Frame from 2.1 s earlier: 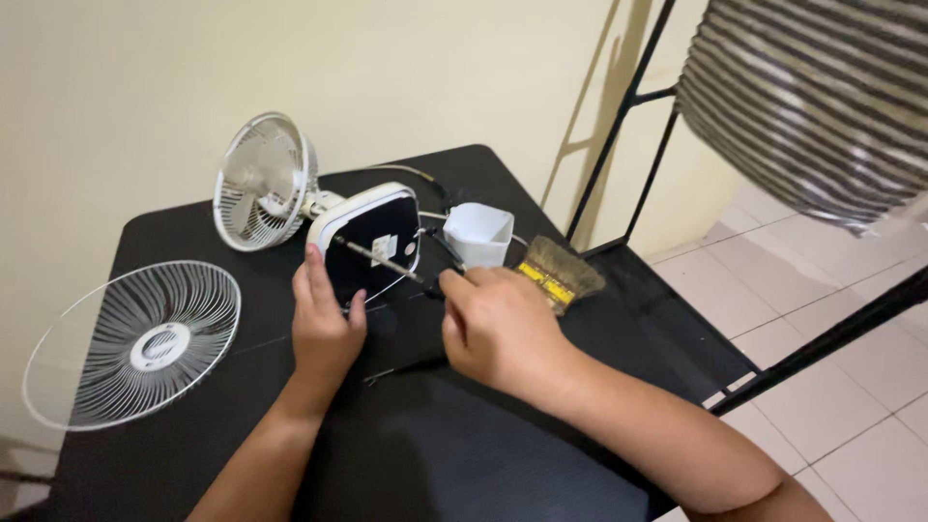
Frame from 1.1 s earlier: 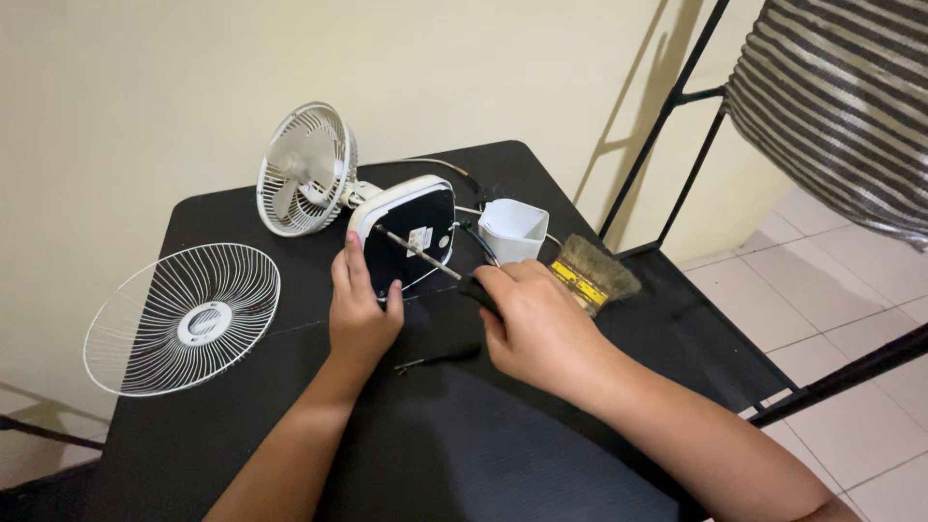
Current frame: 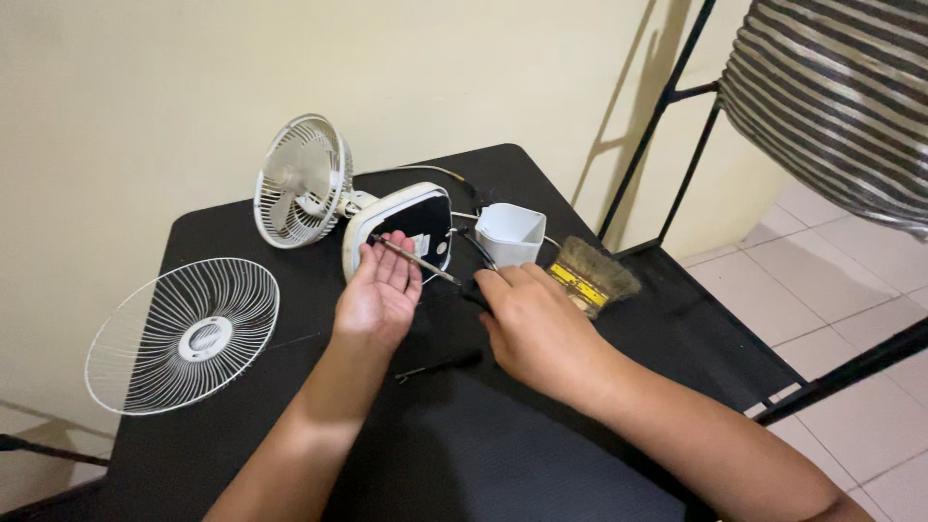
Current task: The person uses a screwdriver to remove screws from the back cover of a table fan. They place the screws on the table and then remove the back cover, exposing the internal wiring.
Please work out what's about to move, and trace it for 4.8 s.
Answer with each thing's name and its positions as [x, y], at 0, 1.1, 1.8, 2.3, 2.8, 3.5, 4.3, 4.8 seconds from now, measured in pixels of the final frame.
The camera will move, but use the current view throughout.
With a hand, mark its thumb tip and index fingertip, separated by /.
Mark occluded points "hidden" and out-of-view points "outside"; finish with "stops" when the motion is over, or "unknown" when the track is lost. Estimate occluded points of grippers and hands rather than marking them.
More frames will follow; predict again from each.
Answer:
red and black screwdriver: [465, 287] [470, 299] [473, 303] [458, 313] stops
left hand: [361, 244]/[386, 236] [372, 246]/[388, 241] [368, 359]/[369, 353] [384, 381]/[380, 381] [391, 387]/[380, 389] [392, 382]/[405, 361] [408, 387]/[404, 376] [411, 383]/[407, 375]
right hand: [486, 321]/[480, 286] [490, 327]/[488, 291] [495, 311]/[474, 290] [480, 319]/[459, 303] stops

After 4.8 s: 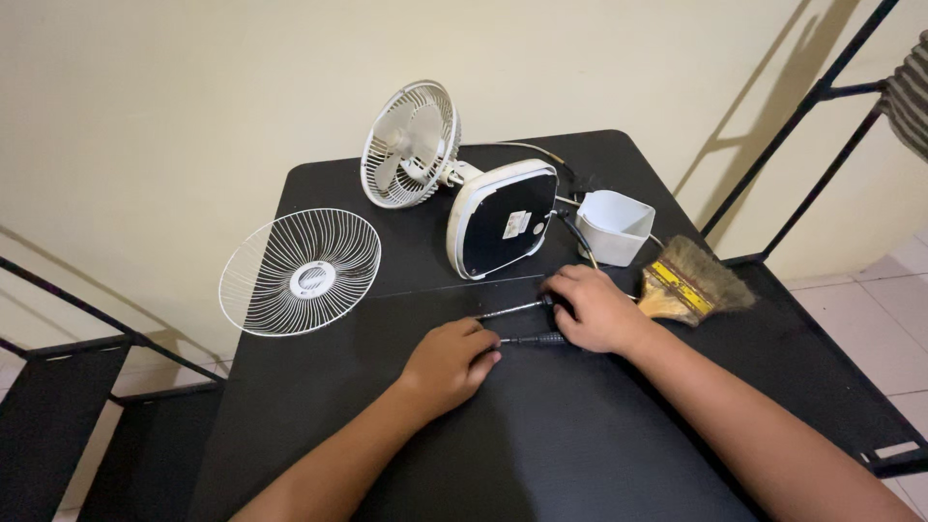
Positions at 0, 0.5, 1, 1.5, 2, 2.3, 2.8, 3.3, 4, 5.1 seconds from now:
red and black screwdriver: [545, 302] [543, 300] [542, 296] [544, 288] [549, 298] [526, 344] [526, 344] [524, 338] [531, 331] [529, 329]
left hand: [497, 356]/[494, 348] [495, 356]/[492, 347] [487, 352]/[488, 336] [468, 292]/[430, 257] [470, 296]/[456, 282] [478, 296]/[491, 293] [488, 297]/[500, 299] [488, 295]/[499, 297] [497, 290]/[504, 296] [453, 267]/[435, 226]
right hand: [560, 311]/[545, 289] [558, 311]/[548, 289] [555, 306]/[551, 290] [555, 302]/[553, 283] [556, 311]/[558, 305] [536, 344]/[530, 360] [537, 348]/[527, 364] [536, 344]/[528, 358] [546, 324]/[525, 367] [538, 336]/[551, 358]

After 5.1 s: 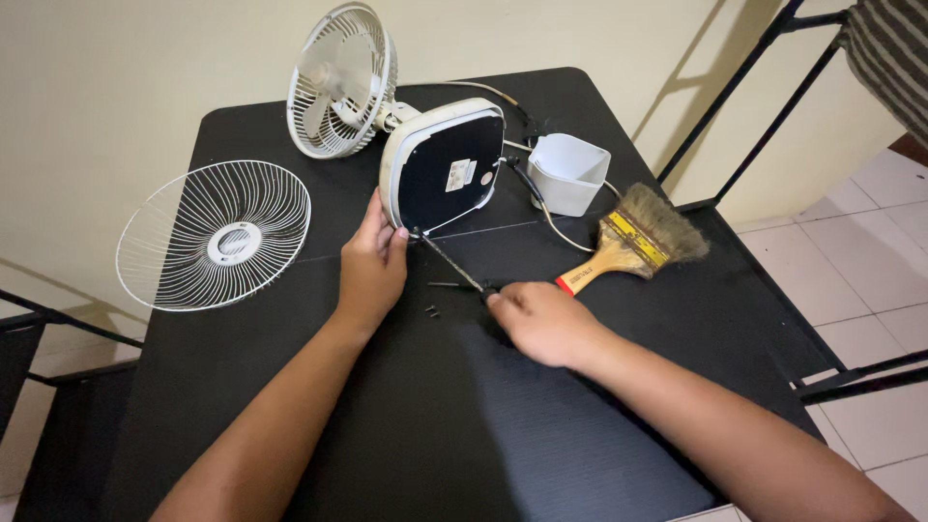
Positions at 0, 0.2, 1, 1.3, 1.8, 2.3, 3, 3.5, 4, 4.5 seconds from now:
left hand: [402, 230]/[378, 184] [405, 231]/[376, 184] [407, 235]/[376, 182] [408, 236]/[375, 183] [409, 237]/[376, 185] [425, 253]/[411, 254] [458, 265]/[463, 272] [459, 264]/[466, 267] [458, 266]/[461, 263] [456, 266]/[460, 261]
right hand: [495, 301]/[510, 322] [498, 296]/[492, 320] [487, 309]/[493, 313] [476, 304]/[484, 310] [492, 301]/[492, 297] [498, 297]/[494, 287] [499, 303]/[474, 319] [498, 292]/[477, 313] [495, 278]/[475, 301] [503, 292]/[477, 308]

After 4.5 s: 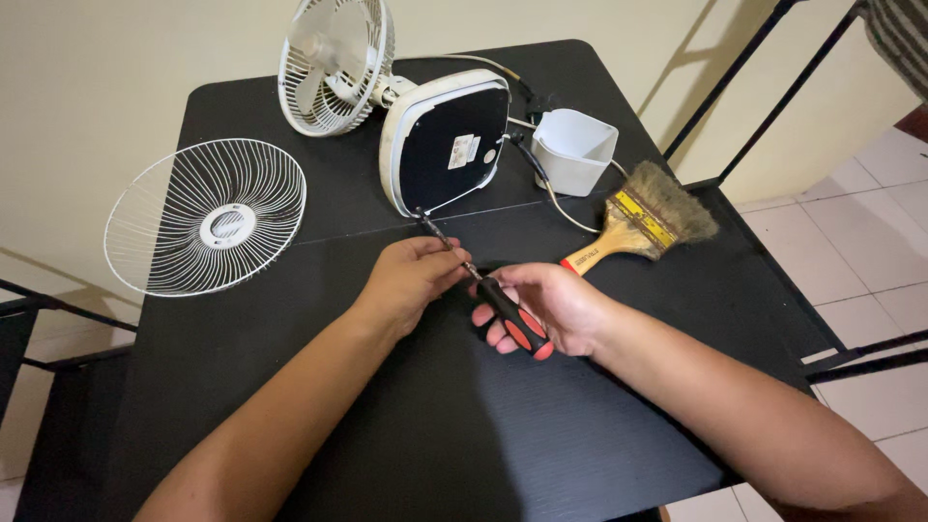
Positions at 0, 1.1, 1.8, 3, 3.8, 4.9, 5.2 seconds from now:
right hand: [506, 277]/[479, 294] [502, 276]/[484, 308] [496, 295]/[485, 297] [499, 297]/[487, 304] [486, 306]/[486, 289] [499, 292]/[485, 292] [506, 292]/[484, 291]

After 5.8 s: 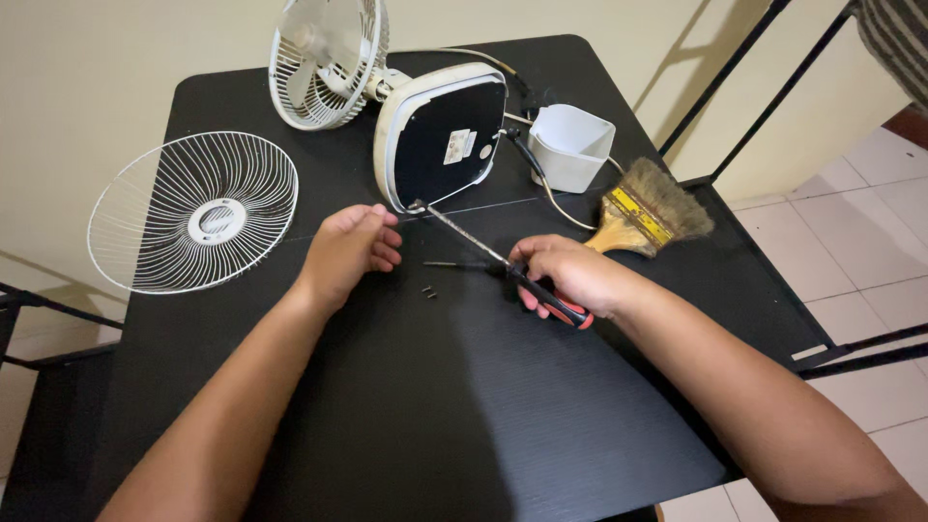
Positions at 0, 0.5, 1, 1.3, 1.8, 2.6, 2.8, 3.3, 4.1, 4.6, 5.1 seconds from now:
red and black screwdriver: [513, 271] [507, 278] [506, 282] [505, 287] [506, 284] [516, 266] [538, 236] [570, 222] [555, 222] stops
small dark screw: [420, 204] [408, 222] [410, 232] hidden hidden hidden hidden hidden hidden hidden [421, 281]
left hand: [380, 210]/[396, 224] [400, 228]/[404, 229] [406, 241]/[410, 232] [413, 249]/[417, 238] [420, 256]/[418, 255] [419, 287]/[405, 284] [418, 293]/[406, 286] [418, 289]/[410, 285] [411, 287]/[412, 280] [416, 287]/[412, 283] [419, 273]/[414, 271]
right hand: [532, 275]/[509, 276] [524, 280]/[502, 284] [523, 285]/[502, 291] [521, 289]/[500, 294] [522, 286]/[502, 292] [527, 268]/[513, 274] [549, 242]/[541, 239] [574, 234]/[580, 219] [562, 237]/[573, 227] stops

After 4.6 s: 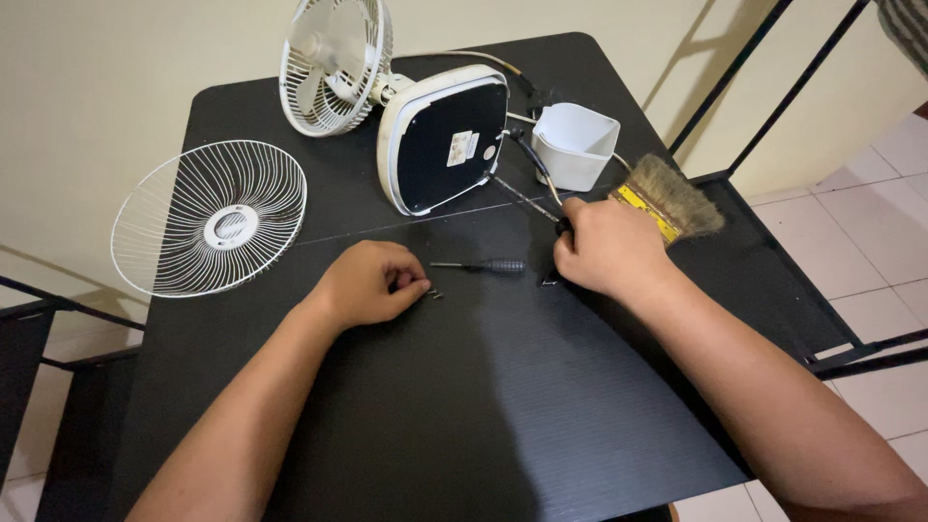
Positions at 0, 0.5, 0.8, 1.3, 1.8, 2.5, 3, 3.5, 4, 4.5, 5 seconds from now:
red and black screwdriver: [561, 225] [561, 226] [561, 224] [559, 225] [558, 225] [551, 235] [539, 244] [542, 247] [537, 256] [534, 261] [540, 251]
wide paintbrush with yellow band: [651, 213] [651, 213] [651, 213] [651, 213] [651, 213] [651, 213] [651, 213] [674, 193] stops
left hand: [424, 289]/[421, 286] [427, 276]/[422, 274] [425, 272]/[419, 273] [425, 267]/[419, 270] [414, 216]/[380, 189] [409, 197]/[393, 175] [404, 196]/[391, 180] stops
right hand: [569, 238]/[577, 226] [570, 239]/[576, 228] [568, 237]/[578, 229] [566, 240]/[575, 229] [567, 241]/[574, 228] [556, 239]/[540, 249] [537, 237]/[521, 251] [546, 257]/[544, 232] [526, 286]/[554, 262] [552, 301]/[569, 284] [558, 293]/[559, 256]

